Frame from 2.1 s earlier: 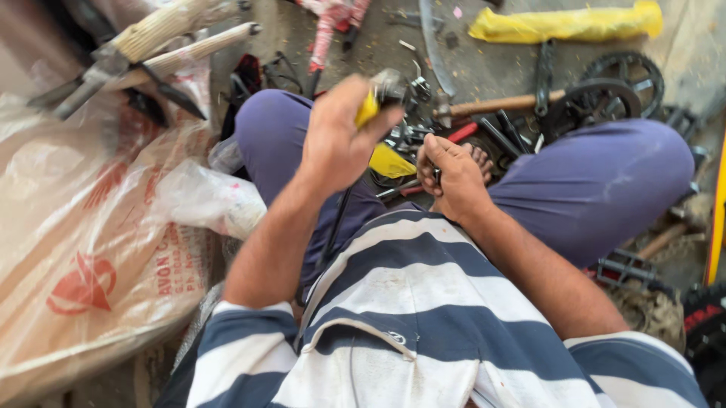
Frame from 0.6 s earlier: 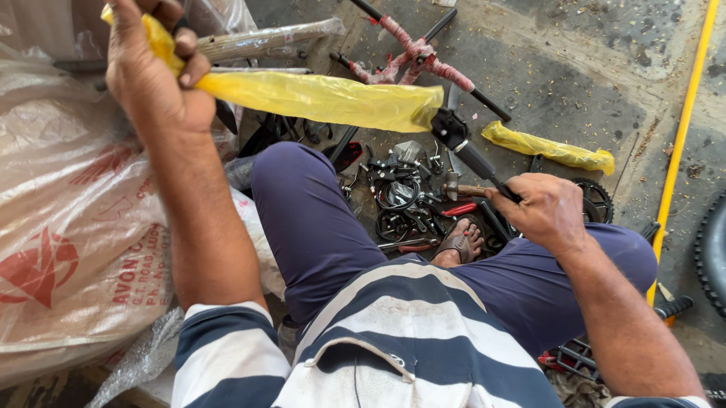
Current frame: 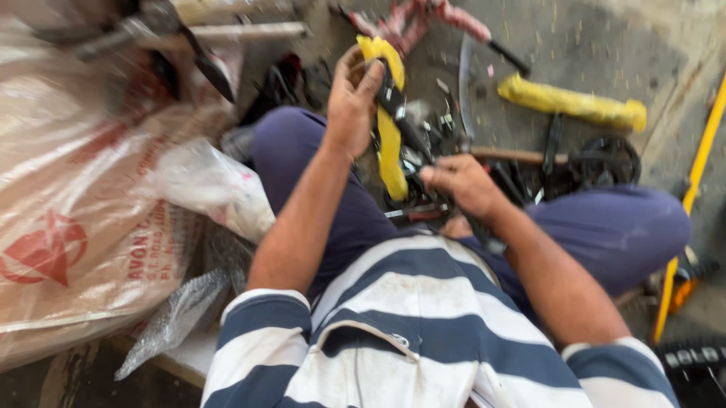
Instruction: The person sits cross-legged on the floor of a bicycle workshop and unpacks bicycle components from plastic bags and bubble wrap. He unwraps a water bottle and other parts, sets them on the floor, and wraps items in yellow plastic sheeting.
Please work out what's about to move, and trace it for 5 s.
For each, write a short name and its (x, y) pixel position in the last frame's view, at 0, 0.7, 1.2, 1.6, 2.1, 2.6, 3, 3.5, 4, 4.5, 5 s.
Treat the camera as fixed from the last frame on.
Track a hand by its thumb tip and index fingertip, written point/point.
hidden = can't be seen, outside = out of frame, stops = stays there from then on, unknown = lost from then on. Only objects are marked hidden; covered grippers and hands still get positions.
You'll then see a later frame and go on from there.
black bicycle kickstand: (415, 142) (471, 150) (454, 160) (475, 185) (465, 239) (434, 209) (426, 189) (391, 123) (364, 151) (386, 141) (428, 149)
yellow plastic sleeve: (388, 119) (308, 114) (329, 133) (268, 130) (310, 145) (313, 142) (333, 126) (354, 60) (350, 65) (397, 61) (462, 87)
left hand: (377, 72)/(373, 50) (264, 63)/(239, 18) (359, 200)/(353, 179) (272, 142)/(269, 134) (285, 150)/(282, 141) (355, 186)/(338, 158) (380, 173)/(378, 156) (364, 106)/(366, 85) (374, 169)/(382, 167) (350, 188)/(374, 175) (375, 169)/(385, 169)
right hand: (425, 175)/(425, 188) (472, 158)/(459, 183) (453, 170)/(451, 196) (480, 217)/(492, 211) (474, 260)/(478, 245) (439, 227)/(459, 219) (428, 203)/(448, 200) (388, 168)/(395, 162) (388, 123)/(373, 113) (379, 170)/(372, 164) (445, 153)/(418, 133)

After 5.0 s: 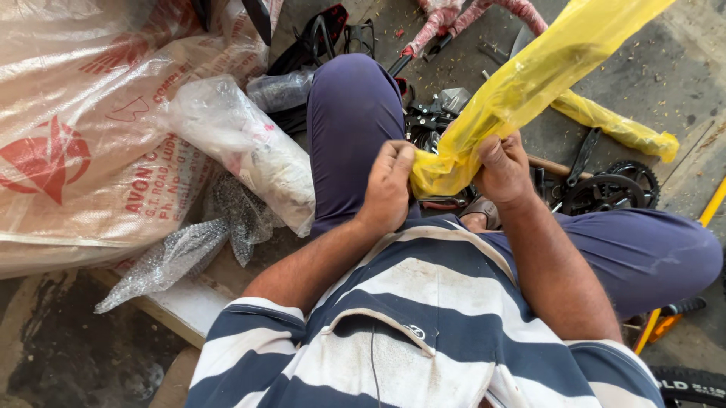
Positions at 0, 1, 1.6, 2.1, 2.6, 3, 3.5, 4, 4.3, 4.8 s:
black bicycle kickstand: (471, 138) (464, 133) (459, 141) (457, 135) (442, 131) (450, 125) (449, 128) (437, 116) (450, 115) (445, 117)
yellow plastic sleeve: (524, 82) (471, 121) (459, 143) (453, 142) (439, 137) (444, 134) (445, 137) (434, 124) (448, 120) (443, 122)
small silver nuts and bolts: hidden hidden hidden (497, 171) (507, 161) (509, 150) (518, 134) (541, 129) (537, 135) (537, 135)
left hand: (408, 148)/(417, 150) (483, 89)/(500, 78) (499, 86)/(517, 51) (498, 89)/(487, 78) (477, 75)/(475, 66) (483, 72)/(481, 65) (485, 73)/(482, 66) (460, 72)/(455, 66) (475, 77)/(470, 71) (468, 78)/(464, 71)
right hand: (494, 146)/(467, 120) (440, 168)/(431, 163) (424, 178)/(417, 168) (499, 173)/(485, 157) (510, 155)/(496, 147) (523, 142)/(495, 137) (516, 120)/(510, 121) (529, 129)/(535, 124) (546, 132)/(546, 132) (545, 138)/(553, 138)

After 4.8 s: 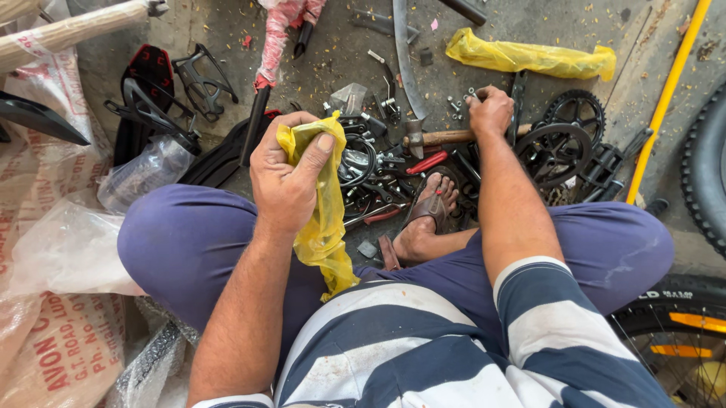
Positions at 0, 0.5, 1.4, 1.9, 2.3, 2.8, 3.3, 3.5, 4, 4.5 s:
black bicycle kickstand: (321, 198) (317, 194) (323, 222) (325, 226) (326, 228) (326, 236) (330, 235) (326, 239) (323, 260) (323, 298)
yellow plastic sleeve: (321, 206) (317, 202) (322, 232) (324, 235) (323, 237) (324, 245) (329, 243) (325, 248) (322, 267) (322, 305)
silver bolt: (472, 94) (434, 59) (370, 125) (362, 145) (354, 150) (345, 161) (335, 173) (331, 178) (328, 208) hidden
left hand: (328, 138)/(321, 125) (330, 126)/(325, 113) (335, 149)/(338, 134) (338, 151)/(340, 136) (340, 155)/(342, 141) (338, 165)/(344, 151) (332, 174)/(339, 161) (314, 166)/(317, 150) (306, 207)/(313, 175) (336, 268)/(322, 234)
right hand: (466, 92)/(475, 88) (421, 59)/(423, 56) (351, 136)/(355, 123) (369, 161)/(366, 142) (366, 165)/(363, 157) (366, 144)/(404, 122) (349, 177)/(357, 177) (343, 187)/(353, 179) (345, 213)/(347, 188) (358, 244)/(358, 237)

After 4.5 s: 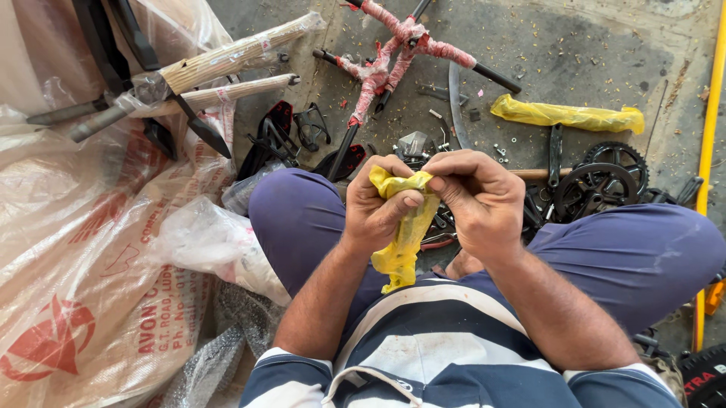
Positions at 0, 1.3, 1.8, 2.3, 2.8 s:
black bicycle kickstand: (404, 224) (406, 199) (392, 186) stops
yellow plastic sleeve: (403, 230) (406, 205) (392, 189) stops
silver bolt: hidden (405, 155) (388, 164) (399, 159) hidden
left hand: (416, 197)/(407, 177) (402, 173)/(401, 157) (381, 178)/(380, 166) (386, 173)/(400, 165) (401, 159)/(404, 152)
right hand: (433, 180)/(435, 169) (512, 157)/(515, 151) (515, 160)/(518, 157) (504, 156)/(508, 152) (495, 143)/(505, 139)

